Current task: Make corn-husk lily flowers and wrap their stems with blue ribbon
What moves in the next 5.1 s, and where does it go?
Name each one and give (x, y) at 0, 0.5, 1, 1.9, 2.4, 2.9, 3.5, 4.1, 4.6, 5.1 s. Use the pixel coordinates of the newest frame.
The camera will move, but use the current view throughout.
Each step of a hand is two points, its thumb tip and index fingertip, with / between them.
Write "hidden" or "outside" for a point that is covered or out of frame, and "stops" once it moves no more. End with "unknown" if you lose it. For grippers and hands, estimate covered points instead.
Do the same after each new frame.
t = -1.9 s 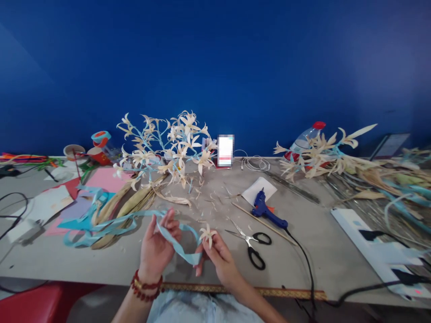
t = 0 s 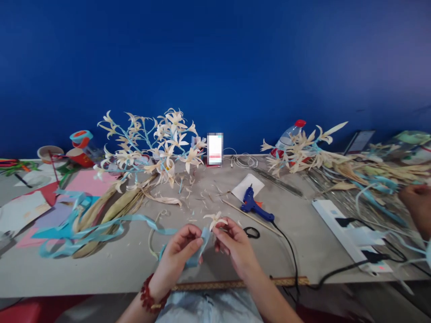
small corn-husk lily flower: (215, 221) (211, 222) (203, 219) (201, 215) stops
blue hot glue gun: (253, 205) (253, 205) (253, 205) (258, 197) hidden hidden (237, 239) (237, 240) stops
left hand: (203, 238)/(201, 239) (210, 238)/(209, 241) (201, 238)/(205, 241) (194, 235)/(199, 235) (196, 234)/(200, 233) (197, 235)/(201, 234) (199, 237)/(203, 238) stops
right hand: (214, 227)/(216, 230) (212, 231)/(215, 231) (231, 225)/(229, 219) (260, 204)/(258, 195) unknown

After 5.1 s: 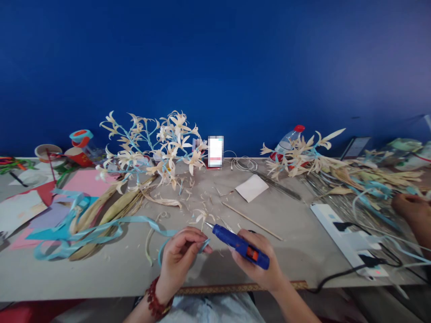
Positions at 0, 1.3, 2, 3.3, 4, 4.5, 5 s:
blue hot glue gun: (241, 247) (251, 211) (252, 201) (257, 208) stops
left hand: (200, 241)/(205, 243) (197, 243)/(200, 245) (201, 241)/(203, 241) (202, 236)/(199, 233) (204, 240)/(201, 237) stops
right hand: (236, 249)/(235, 242) (250, 219)/(252, 212) (249, 219)/(246, 213) (206, 228)/(205, 226) (205, 228)/(206, 228) (206, 230)/(210, 226) (208, 230)/(211, 227)

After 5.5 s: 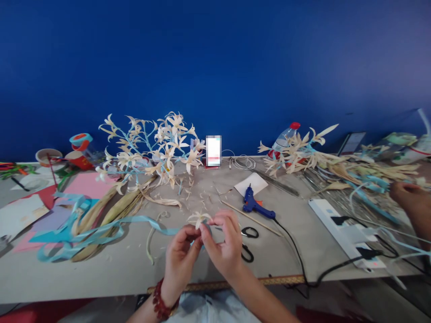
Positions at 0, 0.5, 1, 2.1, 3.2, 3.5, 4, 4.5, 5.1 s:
small corn-husk lily flower: (200, 218) (200, 219) (198, 215) (194, 227) (192, 225) stops
left hand: (202, 237)/(201, 234) (201, 239)/(202, 236) (200, 236)/(198, 231) (193, 229)/(193, 224) (193, 229)/(193, 224) (192, 229)/(192, 224) (192, 227)/(190, 222) (192, 226)/(189, 220) (191, 231)/(188, 224)
right hand: (207, 226)/(208, 227) (206, 226)/(206, 229) (206, 226)/(207, 222) (197, 234)/(203, 235) (198, 229)/(198, 231) (198, 228)/(199, 230) (198, 226)/(199, 226) (197, 226)/(197, 227) (195, 229)/(199, 230)

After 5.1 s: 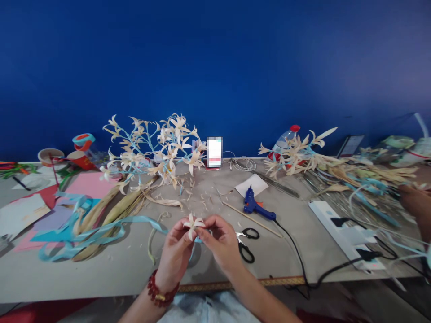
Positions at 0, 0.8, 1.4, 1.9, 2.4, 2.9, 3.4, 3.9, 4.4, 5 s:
left hand: (194, 231)/(191, 224) (191, 230)/(189, 226) (192, 228)/(189, 227) (194, 228)/(193, 225) (193, 230)/(191, 228) (195, 235)/(193, 231) (193, 234)/(193, 228) (190, 232)/(190, 230) (191, 234)/(189, 231) (191, 221)/(189, 216)
right hand: (198, 229)/(202, 230) (197, 228)/(200, 233) (197, 227)/(198, 234) (198, 230)/(200, 229) (198, 231)/(202, 238) (199, 234)/(201, 242) (197, 235)/(202, 240) (196, 234)/(200, 240) (195, 235)/(197, 240) (198, 225)/(196, 227)

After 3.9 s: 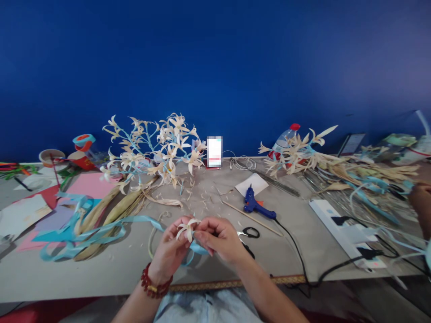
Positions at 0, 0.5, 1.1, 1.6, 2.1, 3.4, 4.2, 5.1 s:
small corn-husk lily flower: (189, 229) (188, 229) (189, 218) (192, 207) stops
left hand: (190, 232)/(190, 229) (191, 233)/(189, 230) (191, 220)/(189, 215) (192, 209)/(192, 209) stops
right hand: (195, 233)/(199, 239) (195, 234)/(197, 240) (198, 224)/(196, 226) (197, 211)/(198, 216) stops

